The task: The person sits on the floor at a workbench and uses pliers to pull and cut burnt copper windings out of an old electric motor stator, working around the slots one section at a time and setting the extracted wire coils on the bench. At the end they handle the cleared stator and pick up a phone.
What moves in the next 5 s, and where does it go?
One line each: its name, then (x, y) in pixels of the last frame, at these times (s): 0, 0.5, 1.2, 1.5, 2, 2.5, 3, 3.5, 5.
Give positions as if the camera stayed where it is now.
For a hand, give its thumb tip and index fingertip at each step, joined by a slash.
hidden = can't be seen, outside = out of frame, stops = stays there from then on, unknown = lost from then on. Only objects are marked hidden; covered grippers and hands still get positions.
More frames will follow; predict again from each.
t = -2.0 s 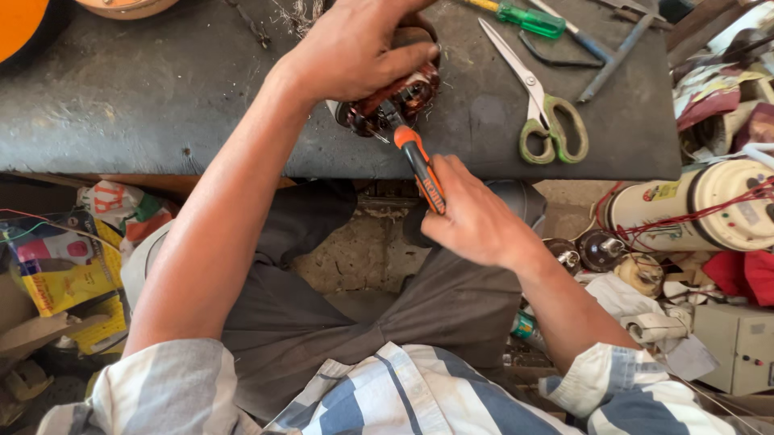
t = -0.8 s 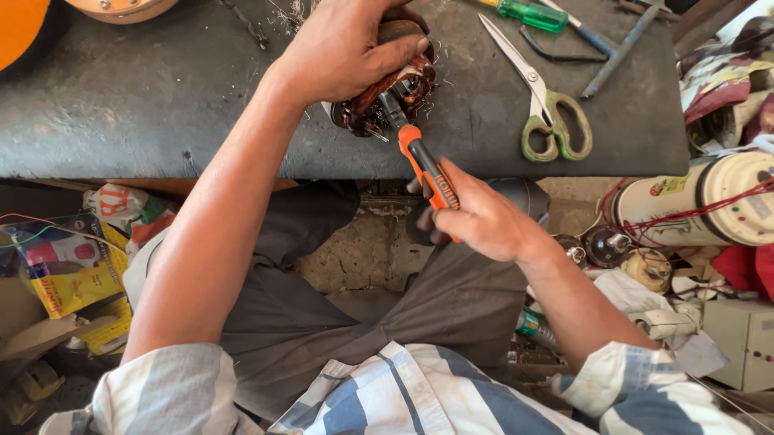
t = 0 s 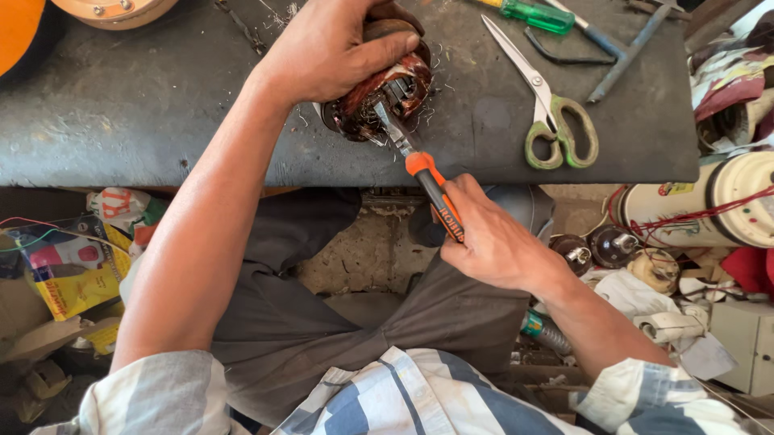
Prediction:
motor stator with copper windings: (379, 85) (379, 84) (378, 86) (356, 88) (359, 97) (371, 103) (376, 105) (378, 106) (365, 99)
orange-handled pliers: (422, 169) (418, 173) (415, 184) (395, 201) (399, 206) (426, 225) (414, 182) (412, 173) (407, 190)
left hand: (408, 39)/(408, 4) (401, 46)/outside (408, 51)/(404, 20) (379, 38)/(376, 28) (380, 49)/(375, 30) (398, 76)/(416, 9) (397, 83)/(421, 14) (402, 95)/(429, 21) (398, 68)/(404, 3)
right hand: (453, 245)/(442, 210) (438, 247)/(433, 220) (438, 246)/(435, 231) (405, 260)/(401, 240) (408, 263)/(409, 231) (506, 296)/(470, 284) (495, 228)/(461, 229) (488, 210)/(405, 206) (462, 249)/(438, 238)

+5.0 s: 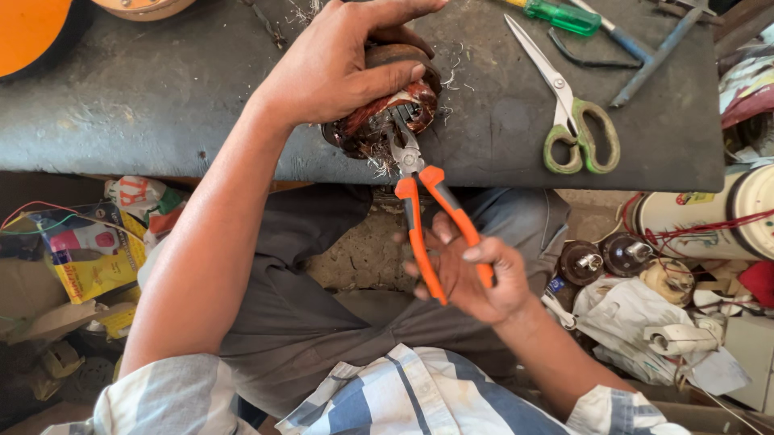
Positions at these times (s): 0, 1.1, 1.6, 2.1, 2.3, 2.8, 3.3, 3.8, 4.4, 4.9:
orange-handled pliers: (421, 190) (413, 254) (431, 215) (430, 209) (427, 217) (431, 223) (432, 196) (407, 156) (407, 165) (400, 165)
left hand: (417, 67)/(427, 0) (410, 56)/(408, 11) (408, 81)/(433, 15) (413, 83)/(436, 20) (417, 83)/(432, 16) (416, 86)/(421, 19) (389, 63)/(364, 9) unknown
right hand: (474, 251)/(450, 239) (449, 324)/(422, 279) (471, 289)/(449, 257) (471, 288)/(440, 256) (461, 292)/(448, 274) (466, 302)/(437, 264) (468, 272)/(451, 235) (448, 217)/(442, 181) (434, 226)/(416, 206) (433, 233)/(431, 197)

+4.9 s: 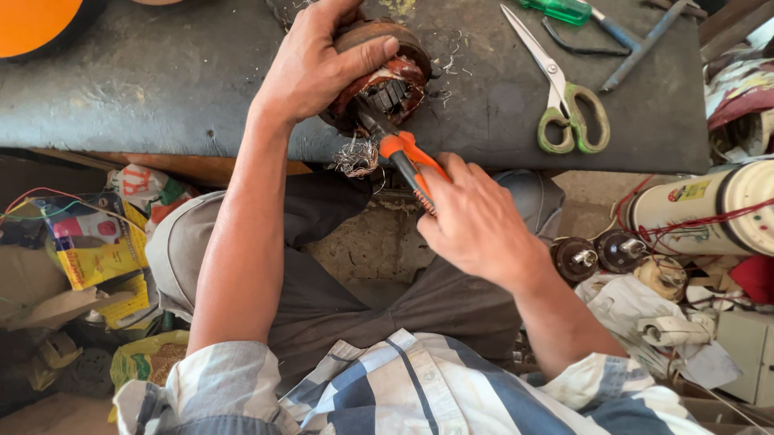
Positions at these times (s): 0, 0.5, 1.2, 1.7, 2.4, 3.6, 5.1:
orange-handled pliers: (400, 149) (398, 159) (413, 150) (411, 150) (399, 148) (441, 201) (417, 196)
tangled copper wire coil: (358, 156) (358, 153) (362, 156) (364, 153) (355, 152) (370, 138) (372, 144)
left hand: (394, 47)/(371, 16) (368, 35)/(345, 8) (386, 52)/(362, 5) (380, 38)/outside (388, 52)/(373, 4) (370, 46)/(356, 0) (372, 49)/(358, 7)
right hand: (432, 214)/(430, 181) (421, 222)/(404, 202) (454, 216)/(452, 191) (452, 211)/(448, 186) (431, 203)/(425, 188) (471, 265)/(455, 246) (456, 255)/(435, 230)

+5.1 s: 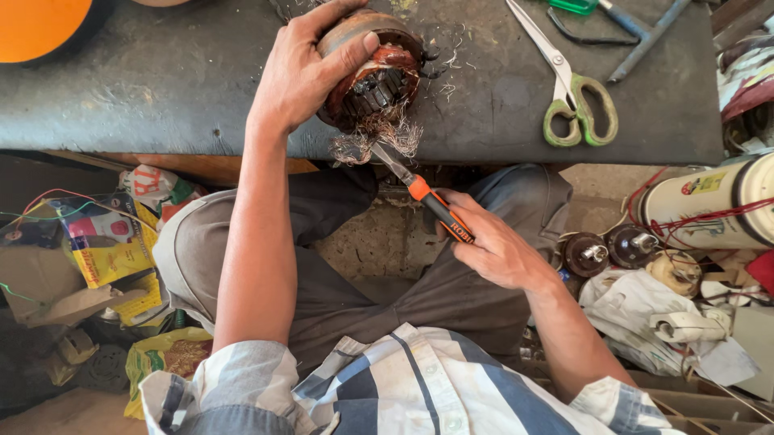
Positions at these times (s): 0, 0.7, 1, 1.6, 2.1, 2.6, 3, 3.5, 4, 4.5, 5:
motor stator with copper windings: (370, 71) (371, 70) (371, 71) (365, 74) (375, 67) (382, 63) (384, 68) (387, 71) (387, 75) (381, 72) (387, 74)
orange-handled pliers: (422, 192) (403, 191) (406, 203) (535, 122) (467, 88) (466, 176) (415, 137) (403, 128) (407, 141) (417, 165) (403, 147)
tangled copper wire coil: (376, 140) (369, 120) (367, 128) (516, 27) outside stops
left hand: (374, 44)/(361, 3) (377, 45)/(363, 18) (379, 42)/(359, 13) (369, 48)/(349, 12) (398, 37)/outside (412, 37)/(375, 8) (418, 53)/(381, 24) (422, 63)/(390, 29) (431, 68)/(391, 31) (419, 60)/(384, 15) (429, 65)/(390, 19)
right hand: (462, 251)/(440, 225) (458, 242)/(432, 226) (451, 265)/(433, 247) (553, 201)/(550, 185) (518, 132)/(479, 114) (533, 236)/(500, 223) (495, 175)/(448, 172) (453, 160)/(419, 154) (426, 216)/(404, 182) (477, 216)/(436, 196) (454, 200)/(392, 161)

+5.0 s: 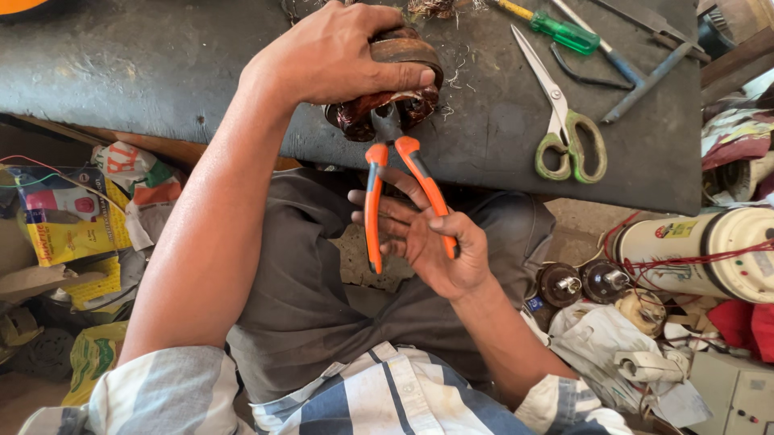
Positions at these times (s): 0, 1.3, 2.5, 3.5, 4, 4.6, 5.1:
orange-handled pliers: (394, 160) (412, 154) (410, 169) (416, 183) (406, 187) (398, 197) (424, 182)
left hand: (429, 81)/(396, 30) (419, 55)/(393, 11) (421, 65)/(387, 29) (425, 64)/(383, 25) (424, 68)/(382, 36) (420, 69)/(384, 34) (419, 80)/(393, 34)
right hand: (439, 219)/(382, 172) (450, 231)/(434, 208) (433, 250)/(419, 225) (461, 241)/(439, 230) (420, 262)/(410, 241) (412, 270)/(399, 248) (499, 251)/(460, 244)

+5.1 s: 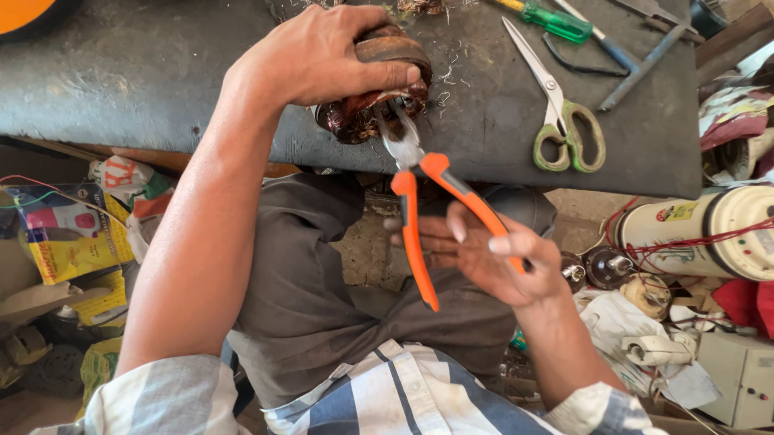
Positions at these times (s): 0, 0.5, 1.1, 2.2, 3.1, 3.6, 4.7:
orange-handled pliers: (423, 181) (405, 147) (400, 143) (395, 158) (404, 158) (402, 172) (403, 188)
left hand: (413, 79)/(383, 33) (416, 89)/(394, 32) (419, 94)/(392, 40) (405, 72)/(375, 37) (405, 74)/(375, 37) (398, 60)/(366, 34) (399, 65)/(366, 25)
right hand: (502, 246)/(463, 241) (479, 187)/(408, 179) (451, 182)/(389, 164) (413, 235)/(416, 199) (448, 222)/(431, 202) (420, 245)/(422, 208) (419, 258)/(415, 230)

